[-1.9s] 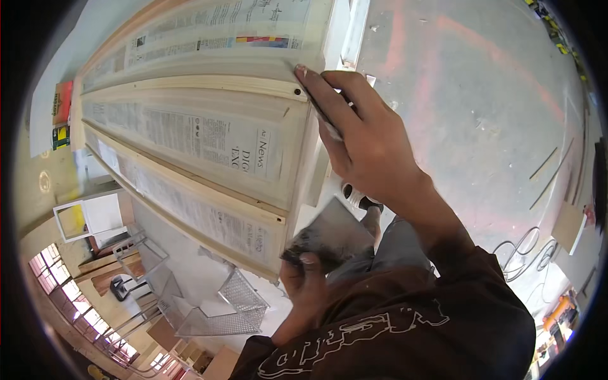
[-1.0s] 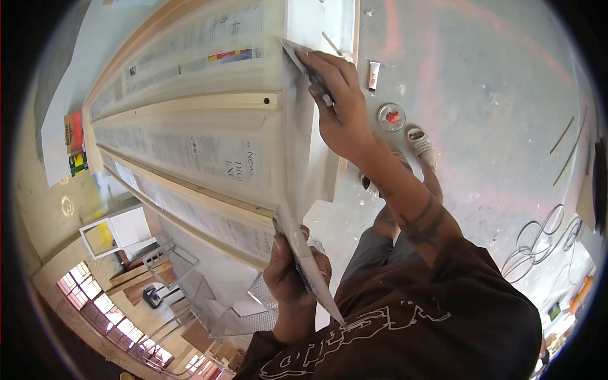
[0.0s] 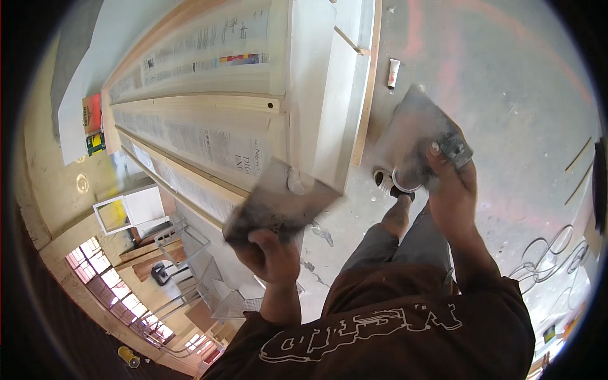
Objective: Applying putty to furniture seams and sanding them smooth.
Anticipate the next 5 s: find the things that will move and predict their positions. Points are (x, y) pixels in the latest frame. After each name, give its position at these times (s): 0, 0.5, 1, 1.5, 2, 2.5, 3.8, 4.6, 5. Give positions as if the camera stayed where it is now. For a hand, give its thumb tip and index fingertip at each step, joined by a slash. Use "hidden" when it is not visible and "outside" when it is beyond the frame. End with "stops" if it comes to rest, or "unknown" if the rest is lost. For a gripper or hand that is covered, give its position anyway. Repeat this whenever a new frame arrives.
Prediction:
metal putty scraper blade: (283, 206) (263, 228) (285, 237) (290, 231) (294, 228) (303, 229) (285, 255) (310, 242) (299, 260)
metal putty scraper blade: (420, 138) (375, 103) (311, 94) (343, 102) (318, 105) (316, 101) (308, 90) (347, 203) (329, 77)
left hand: (248, 227)/(243, 200) (258, 251)/(240, 234) (250, 260)/(247, 233) (260, 252)/(256, 227) (260, 245)/(265, 221) (263, 231)/(275, 206) (253, 242)/(274, 231) (291, 234)/(291, 205) (269, 247)/(288, 234)
right hand: (413, 161)/(408, 128) (384, 119)/(373, 92) (327, 115)/(310, 83) (352, 116)/(322, 95) (344, 122)/(310, 102) (341, 126)/(311, 97) (331, 115)/(306, 81) (361, 222)/(336, 228) (336, 108)/(323, 69)

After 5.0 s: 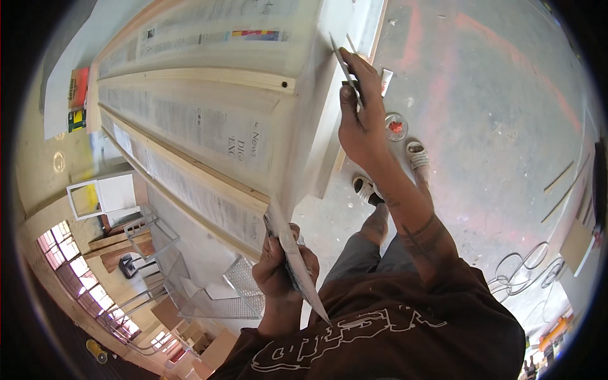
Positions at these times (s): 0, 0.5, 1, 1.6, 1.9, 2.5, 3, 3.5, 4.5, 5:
metal putty scraper blade: (293, 258) (291, 255) (297, 274) (261, 278) (258, 282) (260, 280) (266, 271) (288, 279) (339, 327) (352, 327)
metal putty scraper blade: (346, 70) (318, 172) (351, 192) (322, 166) (337, 144) (343, 118) (270, 252) (373, 245) (337, 59) (295, 63)
left hand: (260, 242)/(282, 229) (263, 243)/(278, 224) (277, 263)/(283, 227) (231, 273)/(245, 236) (228, 272)/(242, 239) (232, 270)/(245, 235) (236, 253)/(258, 234) (258, 272)/(277, 228) (290, 334)/(299, 301) (306, 334)/(315, 299)
right hand: (345, 103)/(342, 61) (343, 189)/(315, 169) (371, 221)/(346, 213) (338, 209)/(298, 182) (341, 182)/(309, 150) (346, 157)/(313, 120) (294, 272)/(266, 262) (353, 245)/(358, 221) (333, 45)/(334, 36) (295, 46)/(298, 35)

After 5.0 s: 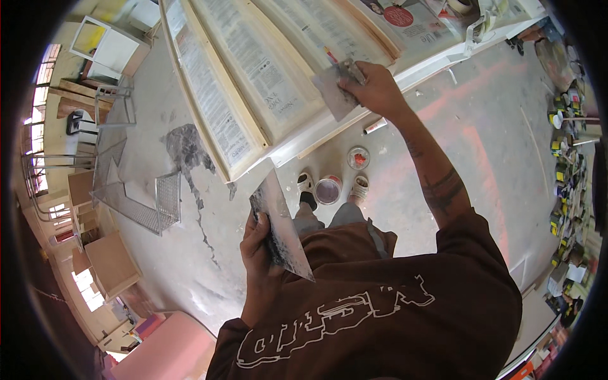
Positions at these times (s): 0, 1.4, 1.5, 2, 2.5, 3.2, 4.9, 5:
metal putty scraper blade: (279, 224) (286, 230) (280, 230) (288, 222) (284, 208) (262, 222) (237, 178) (237, 178)
metal putty scraper blade: (339, 88) (352, 86) (344, 87) (343, 121) (382, 138) (371, 92) (379, 89) (376, 90)
left hand: (254, 213)/(269, 198) (261, 218)/(277, 199) (254, 221)/(269, 205) (265, 214)/(284, 196) (259, 196)/(275, 181) (239, 211)/(254, 192) (229, 157)/(246, 156) (228, 157)/(246, 156)
right hand: (346, 83)/(352, 77) (357, 78)/(361, 77) (347, 77)/(349, 78) (352, 141)/(344, 123) (379, 151)/(379, 137) (369, 95)/(380, 86) (379, 94)/(388, 82) (377, 95)/(385, 83)

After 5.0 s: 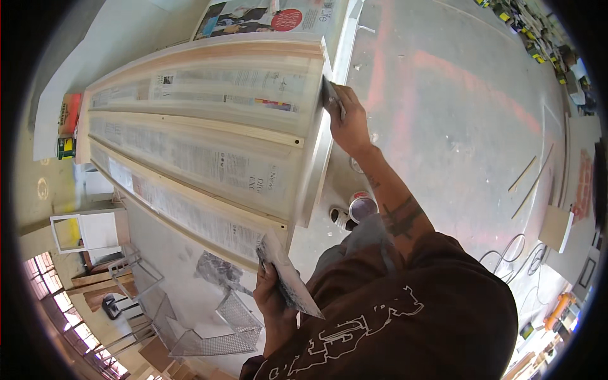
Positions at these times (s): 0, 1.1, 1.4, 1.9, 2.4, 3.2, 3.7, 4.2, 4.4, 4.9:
metal putty scraper blade: (285, 276) (293, 284) (302, 279) (311, 200) (365, 211) (359, 239) (379, 220) (372, 252) (368, 259) (360, 260)
metal putty scraper blade: (331, 98) (331, 91) (335, 79) (402, 166) (384, 114) (323, 78) (406, 181) (335, 79) (330, 68) (331, 69)
left hand: (262, 266)/(276, 252) (268, 277)/(285, 266) (272, 270)/(288, 255) (303, 230)/(292, 211) (368, 230)/(370, 195) (354, 254)/(349, 247) (358, 211)/(356, 191) (340, 254)/(343, 232) (338, 264)/(342, 240) (333, 270)/(341, 248)
right hand: (335, 102)/(332, 85) (334, 95)/(332, 76) (337, 83)/(335, 65) (412, 154)/(395, 149) (399, 114)/(384, 101) (322, 86)/(326, 70) (420, 210)/(420, 216) (354, 94)/(331, 83) (347, 82)/(329, 82) (346, 80)/(325, 83)

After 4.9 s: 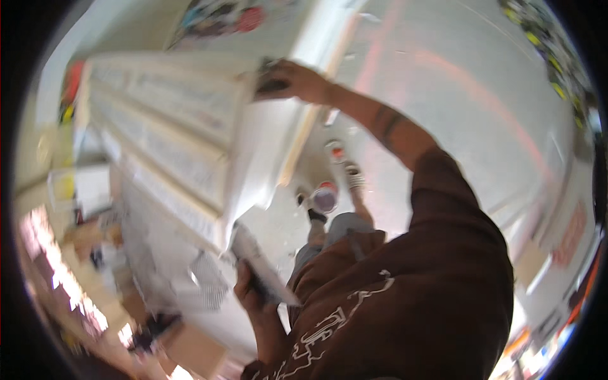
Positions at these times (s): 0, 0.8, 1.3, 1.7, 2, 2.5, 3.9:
metal putty scraper blade: (260, 265) (238, 248) (253, 282) (271, 284) (273, 216) (330, 159) (337, 178)
metal putty scraper blade: (270, 80) (326, 217) (322, 244) (312, 281) (346, 169) (350, 120) (259, 72)
left hand: (236, 268)/(246, 252) (221, 235)/(223, 210) (233, 280)/(236, 255) (246, 277)/(252, 251) (254, 226)/(249, 210) (329, 157)/(317, 151) (329, 183)/(324, 178)
right hand: (287, 89)/(259, 97) (333, 244)/(308, 237) (323, 252)/(320, 231) (294, 267)/(299, 256) (348, 158)/(339, 153) (351, 115)/(351, 115) (266, 83)/(253, 92)

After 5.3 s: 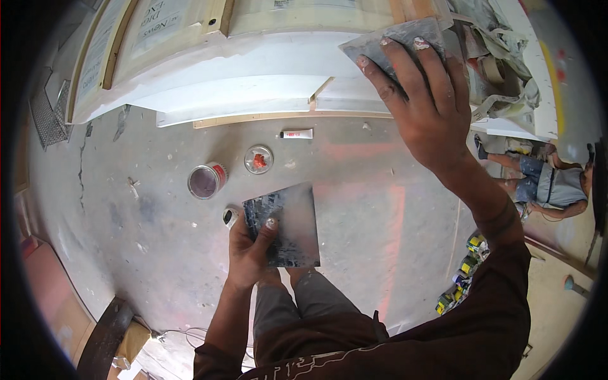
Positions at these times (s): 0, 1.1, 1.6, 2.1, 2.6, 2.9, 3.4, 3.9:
metal putty scraper blade: (285, 226) (291, 232) (276, 235) (275, 233) (284, 233) (273, 174) (331, 201) (313, 206)
metal putty scraper blade: (397, 57) (356, 179) (395, 62) (421, 105) (387, 165) (377, 201) (488, 105) (439, 58)
left hand: (271, 220)/(273, 207) (266, 221)/(276, 188) (248, 213)/(266, 203) (250, 204)/(271, 195) (257, 222)/(265, 178) (262, 188)/(267, 164) (316, 216)/(341, 194) (315, 218)/(314, 193)
right hand: (389, 85)/(378, 62) (359, 204)/(337, 199) (385, 85)/(364, 64) (419, 123)/(404, 97) (397, 186)/(375, 164) (403, 207)/(378, 163) (504, 136)/(498, 86) (453, 91)/(422, 71)

